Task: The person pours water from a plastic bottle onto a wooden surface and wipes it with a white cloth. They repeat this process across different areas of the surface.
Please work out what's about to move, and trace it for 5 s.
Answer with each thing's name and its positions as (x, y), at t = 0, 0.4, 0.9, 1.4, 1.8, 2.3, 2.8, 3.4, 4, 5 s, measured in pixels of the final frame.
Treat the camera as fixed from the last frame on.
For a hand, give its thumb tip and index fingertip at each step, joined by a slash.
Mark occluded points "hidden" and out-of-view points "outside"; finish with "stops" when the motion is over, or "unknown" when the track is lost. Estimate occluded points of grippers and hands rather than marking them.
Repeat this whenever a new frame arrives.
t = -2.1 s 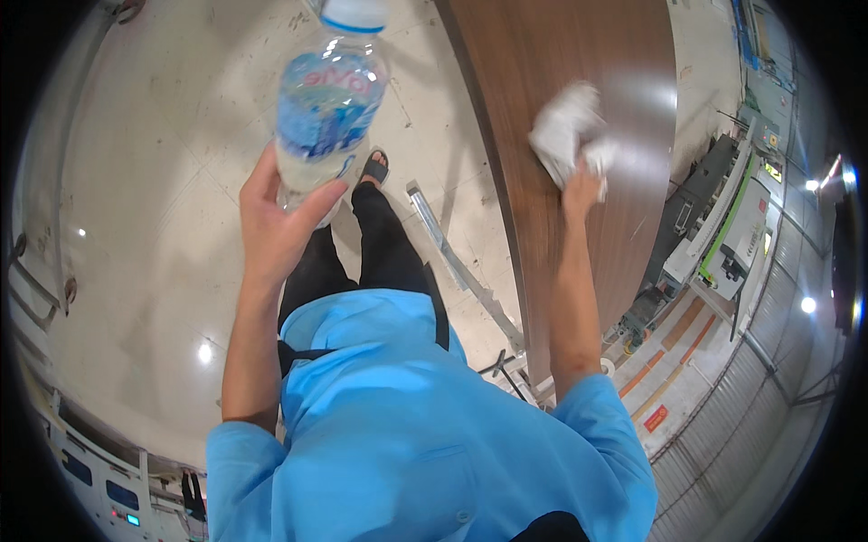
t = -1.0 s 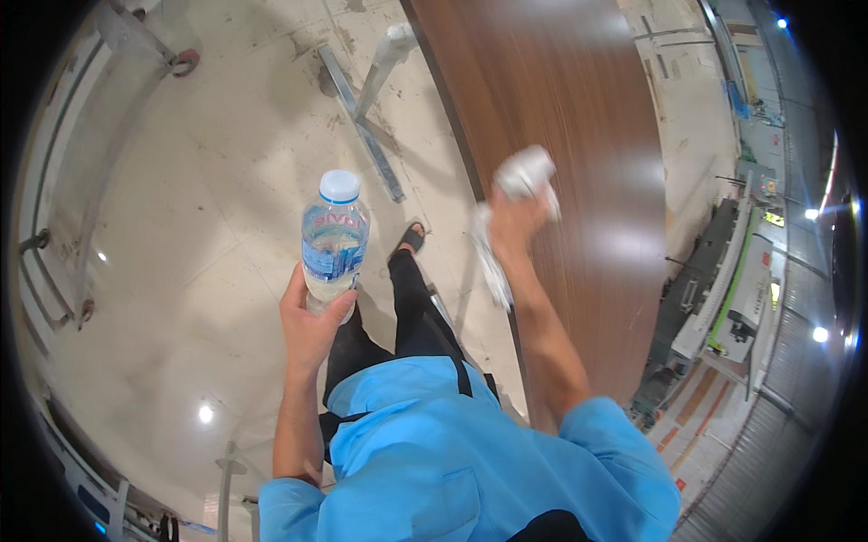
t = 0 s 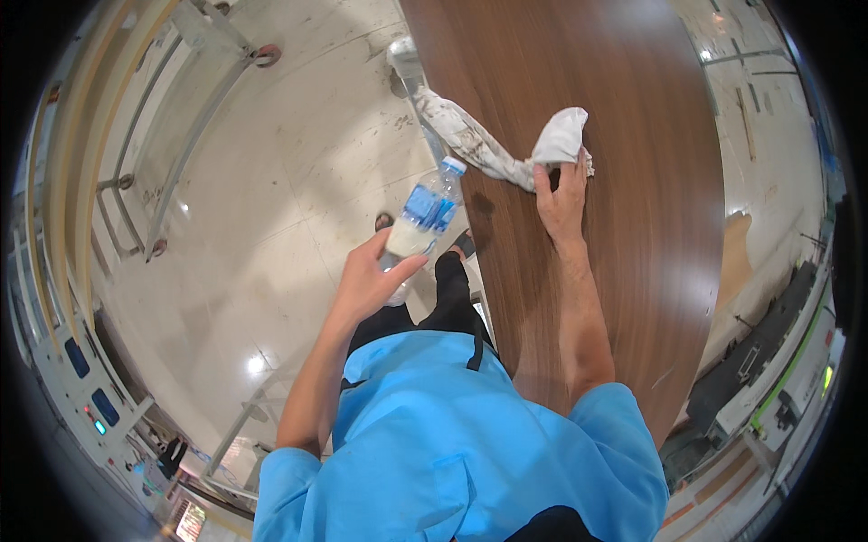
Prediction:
clear plastic water bottle with blue label: (423, 224) (455, 211) (449, 216) (414, 200) (370, 187) (347, 184) (345, 180) (340, 171) (336, 150) (521, 154)
white cloth: (515, 149) (632, 228) (501, 97) (470, 110) (460, 85) (465, 100) (455, 81) (452, 68) (527, 110) (693, 291)
left hand: (423, 261)/(412, 237) (453, 229)/(455, 236) (447, 243)/(446, 240) (412, 240)/(407, 213) (375, 230)/(371, 197) (355, 229)/(357, 199) (354, 227)/(360, 199) (346, 218)/(354, 192) (335, 190)/(343, 167) (515, 210)/(508, 170)
right hand: (539, 171)/(553, 146) (656, 245)/(662, 235) (511, 143)/(504, 123) (478, 112)/(462, 96) (479, 101)/(472, 89) (487, 114)/(476, 103) (475, 99)/(469, 91) (469, 88)/(464, 76) (524, 138)/(535, 116) (688, 272)/(688, 285)

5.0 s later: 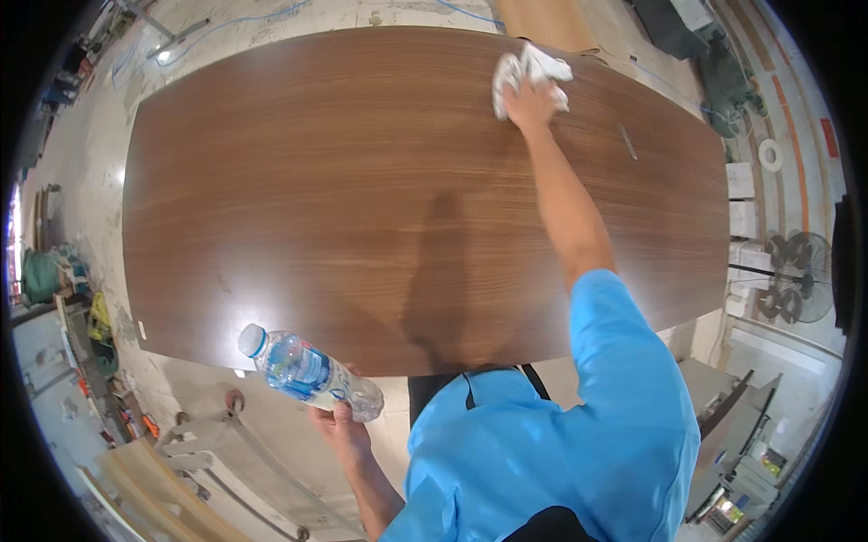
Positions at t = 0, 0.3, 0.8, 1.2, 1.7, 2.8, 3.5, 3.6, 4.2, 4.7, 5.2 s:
clear plastic water bottle with blue label: (309, 374) (331, 318) (359, 298) (345, 337) (287, 407) (264, 473) (200, 454) (194, 452) (146, 423) (103, 367) (81, 321)
white cloth: (532, 79) (378, 217) (409, 140) (454, 35) (378, 240) (231, 277) (174, 319) (167, 317) (148, 263) (154, 260) (168, 210)
left hand: (344, 410)/(328, 367) (366, 351)/(344, 321) (398, 332)/(376, 310) (385, 363)/(356, 342) (320, 430)/(302, 404) (283, 489)/(276, 468) (206, 471)/(212, 452) (198, 465)/(204, 448) (150, 436)/(157, 421) (104, 380)/(112, 365) (82, 337)/(88, 323)
right hand: (505, 84)/(523, 82) (406, 232)/(402, 220) (439, 171)/(436, 163) (436, 58)/(437, 40) (393, 249)/(383, 230) (253, 286)/(248, 276) (200, 332)/(202, 329) (182, 325)/(182, 321) (148, 253)/(150, 247) (154, 251)/(154, 237) (170, 206)/(170, 194)

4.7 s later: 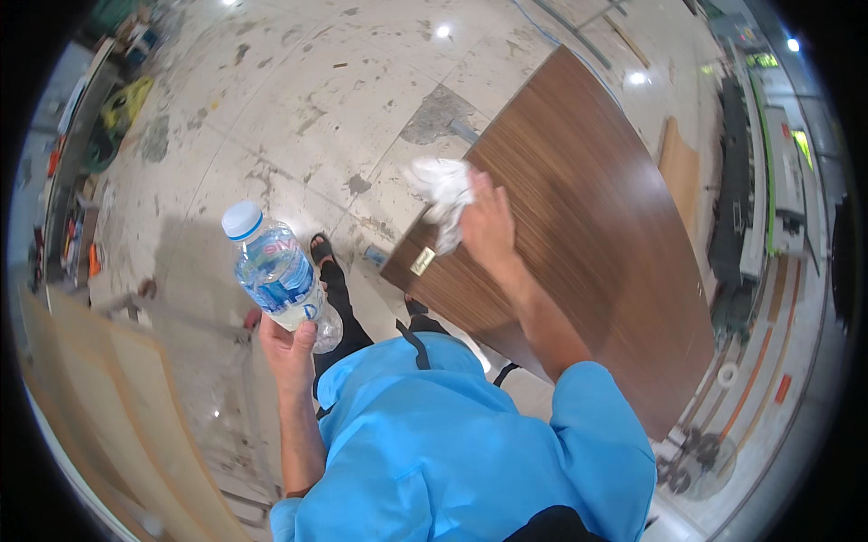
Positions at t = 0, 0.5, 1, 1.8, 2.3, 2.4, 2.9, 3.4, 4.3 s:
clear plastic water bottle with blue label: (282, 278) (243, 140) (381, 62) (494, 71) (492, 86) (488, 86) (488, 25) (498, 23) (529, 13)
white cloth: (445, 194) (496, 168) (585, 160) (540, 182) (534, 203) (526, 158) (557, 155) (539, 162) (529, 132)
left hand: (306, 322)/(290, 279) (244, 177)/(249, 154) (366, 85)/(372, 67) (468, 62)/(486, 56) (468, 70)/(473, 66) (464, 70)/(470, 66) (466, 20)/(479, 28) (465, 13)/(482, 18) (512, 5)/(521, 15)
right hand: (469, 196)/(475, 179) (514, 176)/(520, 165) (578, 153)/(586, 151) (540, 206)/(555, 202) (529, 208)/(546, 213) (522, 168)/(537, 168) (537, 156)/(548, 159) (507, 150)/(510, 160) (531, 135)/(536, 150)

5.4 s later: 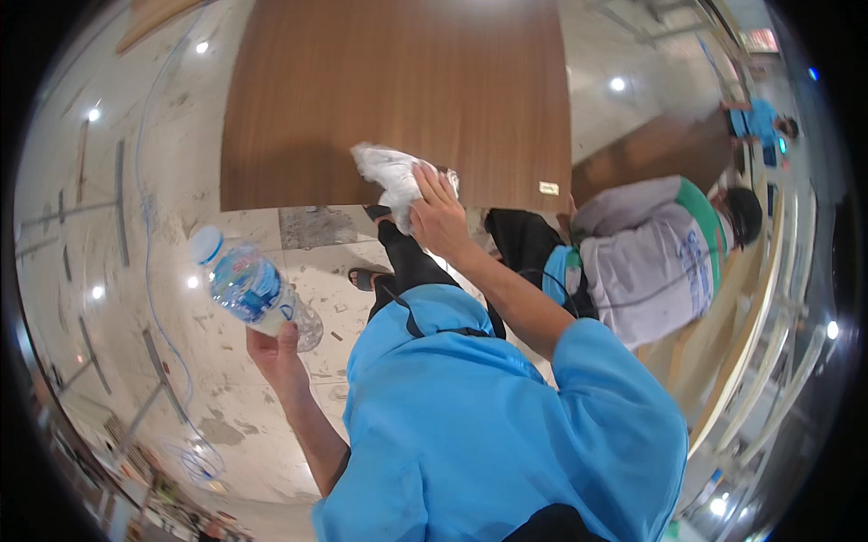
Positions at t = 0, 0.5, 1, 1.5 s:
clear plastic water bottle with blue label: (255, 290) (248, 270) (238, 271) (228, 301)
white cloth: (400, 179) (352, 133) (443, 80) (530, 88)
left hand: (289, 320)/(264, 294) (272, 298)/(255, 268) (265, 300)/(241, 268) (254, 318)/(235, 298)
right hand: (419, 208)/(420, 201) (359, 165)/(367, 153) (406, 98)/(426, 90) (503, 89)/(512, 88)

